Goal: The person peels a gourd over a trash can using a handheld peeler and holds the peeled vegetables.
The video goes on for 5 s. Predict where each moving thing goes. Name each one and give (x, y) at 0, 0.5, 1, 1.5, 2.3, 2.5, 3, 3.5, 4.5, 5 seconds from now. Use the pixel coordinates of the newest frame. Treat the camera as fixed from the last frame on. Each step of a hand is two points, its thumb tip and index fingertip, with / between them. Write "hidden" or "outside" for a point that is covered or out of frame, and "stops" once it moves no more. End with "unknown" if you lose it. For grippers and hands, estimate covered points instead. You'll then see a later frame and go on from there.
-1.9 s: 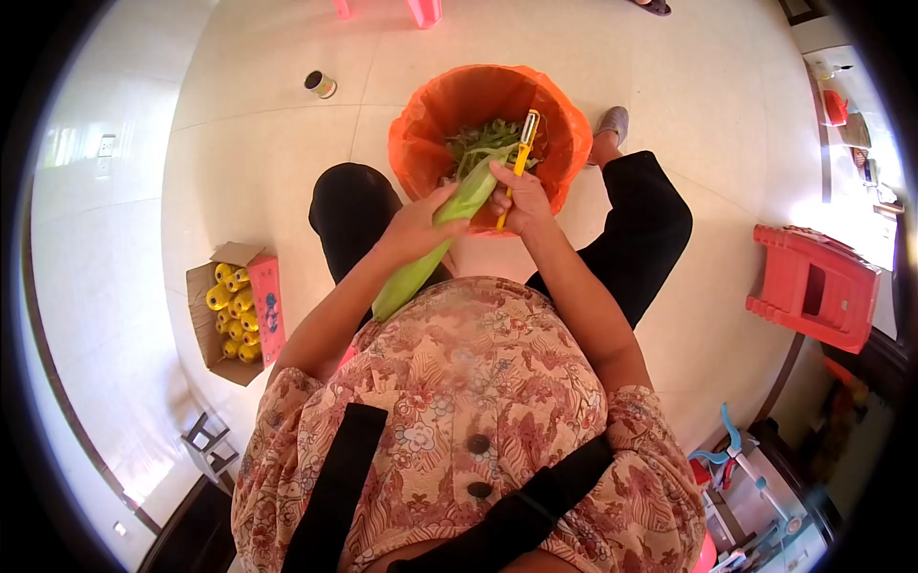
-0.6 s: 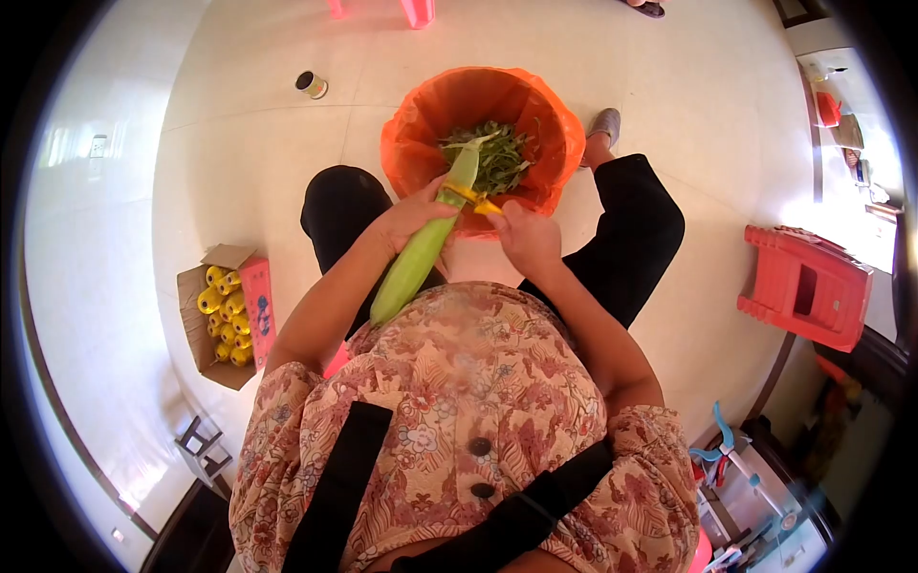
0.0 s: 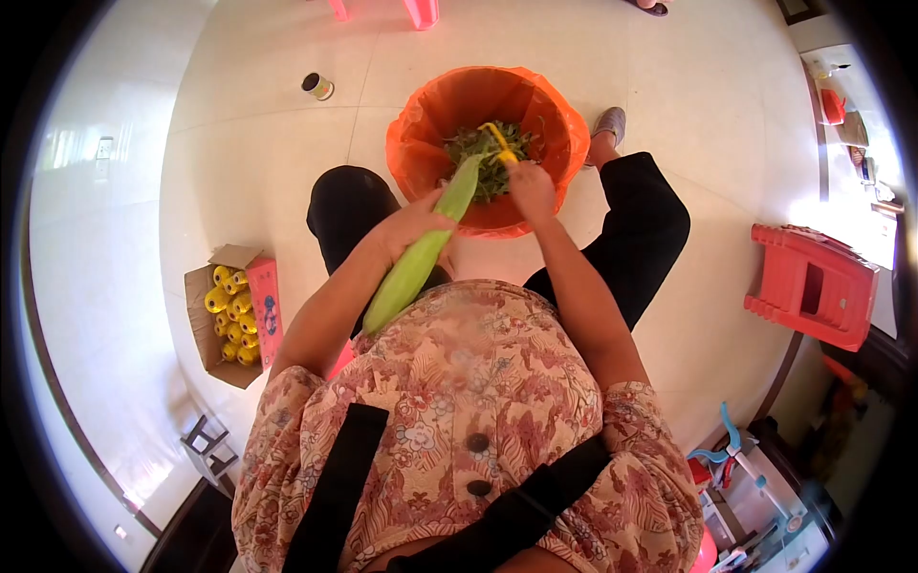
long green gourd: (426, 246) (428, 232) (425, 242) (424, 230) (409, 239) (409, 242) (410, 240) (421, 242) stops
yellow handheld peeler: (508, 158) (475, 199) (503, 148) (466, 205) (478, 161) (526, 146) (532, 152) (496, 163) (499, 164) (532, 158)
left hand: (453, 225)/(459, 192) (450, 215)/(458, 176) (446, 236)/(459, 187) (446, 207)/(462, 175) (424, 230)/(445, 188) (426, 234)/(448, 192) (429, 230)/(445, 188) (438, 240)/(462, 190) (453, 232)/(455, 177) (450, 224)/(444, 173)
right hand: (504, 165)/(512, 175) (479, 210)/(496, 215) (502, 156)/(512, 164) (471, 213)/(490, 218) (486, 163)/(487, 189) (528, 150)/(522, 174) (533, 162)/(533, 181) (497, 172)/(513, 181) (501, 173)/(521, 180) (534, 163)/(534, 187)

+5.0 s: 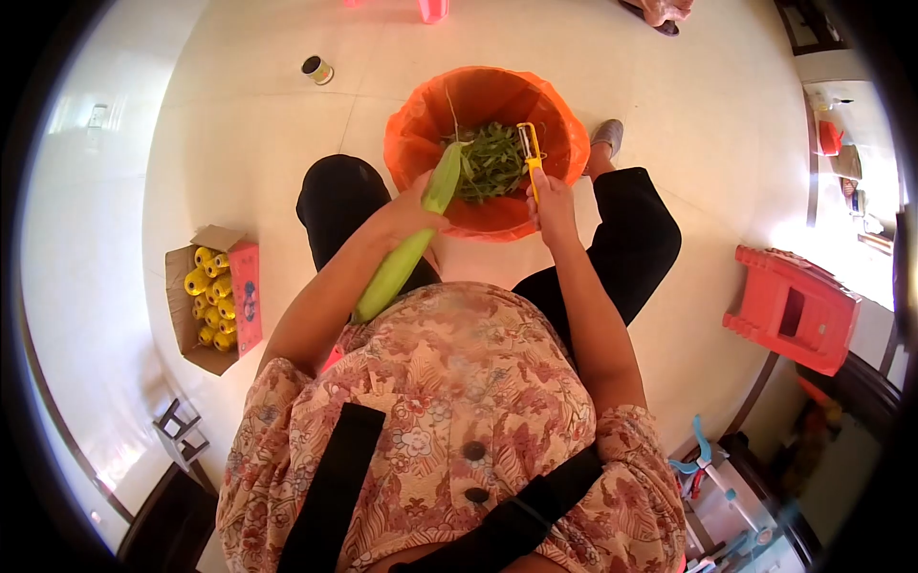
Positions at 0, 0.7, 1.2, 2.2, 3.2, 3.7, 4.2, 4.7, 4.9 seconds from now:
yellow handheld peeler: (534, 165) (500, 167) (493, 197) (492, 196) (509, 165) (472, 202) (530, 163) (493, 186) (497, 173)
left hand: (446, 224)/(444, 171) (460, 237)/(464, 185) (449, 229)/(451, 177) (445, 229)/(444, 184) (434, 254)/(447, 197) (440, 244)/(446, 187) (431, 259)/(444, 198) (436, 257)/(450, 195) (438, 248)/(447, 185)
right hand: (535, 170)/(533, 194) (503, 173)/(514, 179) (495, 208)/(511, 217) (496, 205)/(511, 218) (509, 171)/(525, 182) (474, 211)/(496, 217) (526, 168)/(535, 185) (493, 195)/(513, 202) (496, 179)/(510, 191)

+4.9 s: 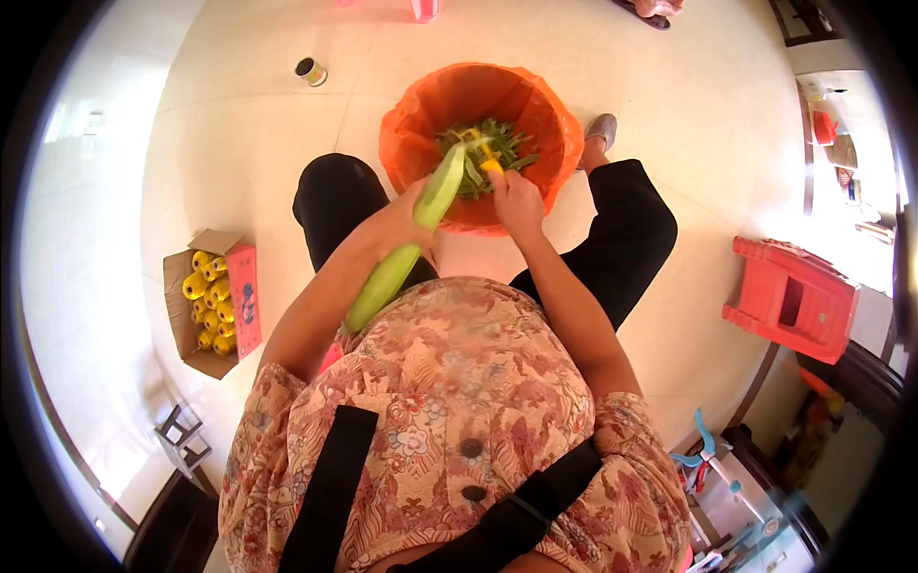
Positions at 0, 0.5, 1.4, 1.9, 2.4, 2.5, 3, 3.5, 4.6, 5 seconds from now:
long green gourd: (413, 244) (430, 230) (415, 232) (416, 236) (408, 243) (406, 242) (409, 231) (402, 244) stops
yellow handheld peeler: (492, 168) (509, 144) (513, 155) (467, 207) (475, 170) (473, 172) (462, 204) (489, 163) (479, 161) (517, 158)
left hand: (434, 242)/(442, 179) (443, 246)/(458, 179) (433, 213)/(447, 184) (434, 218)/(449, 185) (430, 216)/(444, 188) (429, 212)/(441, 187) (435, 205)/(447, 181) (428, 224)/(448, 193) (429, 214)/(450, 186) (423, 221)/(445, 195)
right hand: (491, 173)/(506, 185) (482, 147)/(483, 156) (517, 165)/(507, 178) (472, 218)/(490, 221) (478, 178)/(492, 186) (475, 179)/(488, 188) (466, 212)/(482, 217) (484, 166)/(485, 186) (482, 165)/(489, 183) (516, 159)/(511, 182)

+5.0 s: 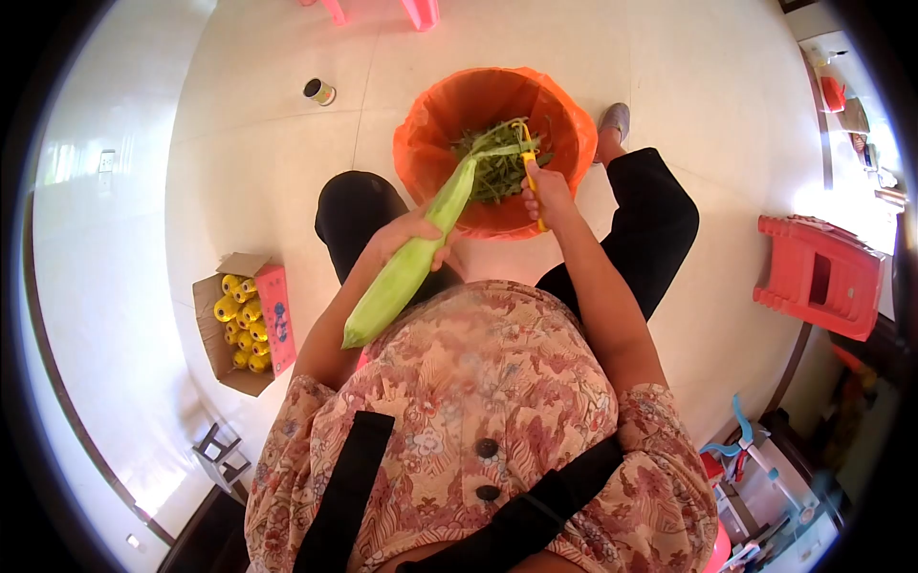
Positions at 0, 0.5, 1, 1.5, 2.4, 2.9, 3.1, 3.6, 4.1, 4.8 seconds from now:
long green gourd: (417, 254) (421, 256) (414, 256) (415, 247) (436, 252) (429, 254) (431, 249) (425, 257) stops
yellow handheld peeler: (529, 159) (494, 181) (534, 175) (537, 213) (492, 198) (497, 191) (475, 222) (492, 179) (529, 171) (490, 185)
left hand: (439, 233)/(460, 204) (446, 231)/(462, 196) (437, 238)/(450, 201) (437, 229)/(446, 195) (461, 232)/(461, 184) (457, 236)/(458, 186) (461, 229)/(464, 184) (452, 239)/(455, 192) (443, 236)/(451, 200) (449, 242)/(461, 197)
right hand: (528, 160)/(527, 184) (492, 193)/(508, 198) (535, 197)/(549, 195) (539, 223)/(546, 227) (495, 211)/(514, 212) (497, 202)/(507, 210) (479, 234)/(497, 236) (492, 184)/(503, 197) (526, 174)/(531, 196) (492, 193)/(507, 199)

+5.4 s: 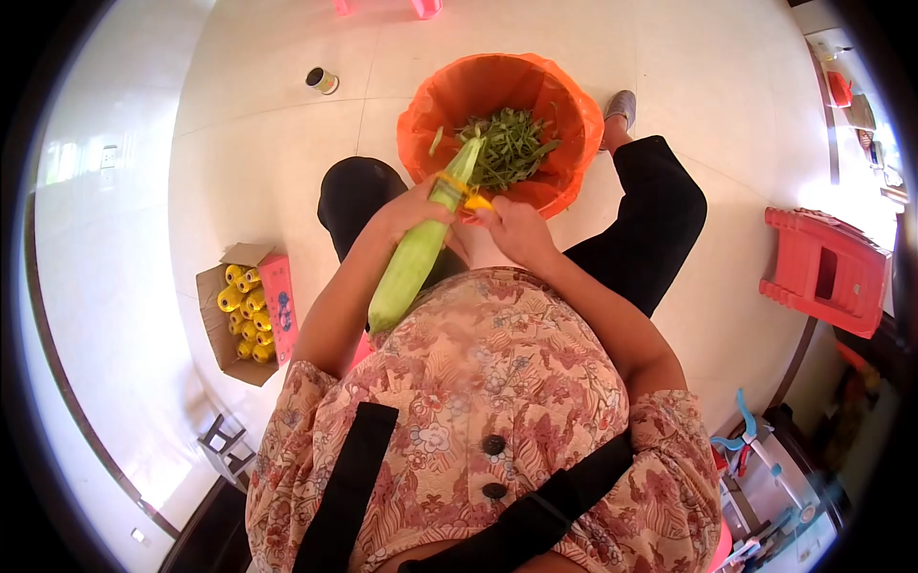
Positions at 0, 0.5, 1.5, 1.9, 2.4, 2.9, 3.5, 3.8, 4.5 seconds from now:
yellow handheld peeler: (478, 202) (512, 163) (518, 204) (518, 204) (519, 200) (491, 177) (537, 157) (478, 194) (528, 154)
left hand: (452, 218)/(463, 180) (453, 236)/(468, 191) (433, 198)/(451, 188) (443, 200)/(454, 183) (447, 206)/(457, 175) (454, 205)/(466, 170) (442, 210)/(459, 187) (451, 204)/(467, 175) (441, 211)/(458, 185)
right hand: (481, 211)/(499, 217) (513, 175)/(526, 179) (520, 210)/(523, 228) (519, 211)/(521, 226) (518, 210)/(526, 224) (495, 189)/(511, 192) (537, 157)/(532, 176) (485, 201)/(501, 206) (527, 154)/(521, 173)

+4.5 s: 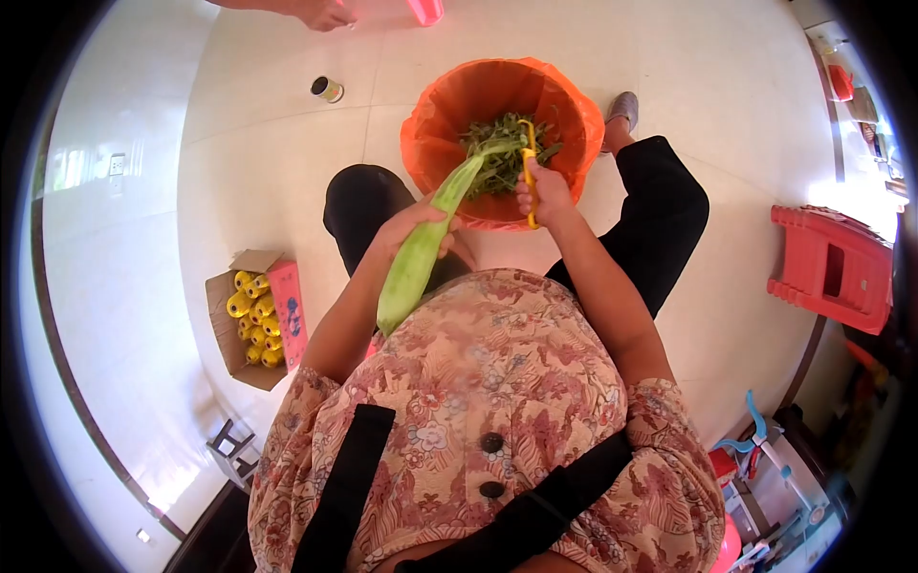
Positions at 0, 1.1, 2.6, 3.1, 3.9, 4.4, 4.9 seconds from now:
yellow handheld peeler: (529, 158) (528, 157) (476, 204) (527, 163) (540, 153) (477, 203) (505, 170)
left hand: (443, 215)/(459, 189) (441, 210)/(461, 186) (459, 220)/(464, 176) (452, 237)/(464, 186) (444, 247)/(458, 195) (447, 236)/(453, 183) (449, 247)/(461, 181)
right hand: (528, 157)/(523, 177) (529, 163)/(531, 185) (480, 213)/(500, 216) (527, 166)/(542, 177) (535, 161)/(545, 176) (481, 214)/(497, 214) (508, 182)/(522, 189)

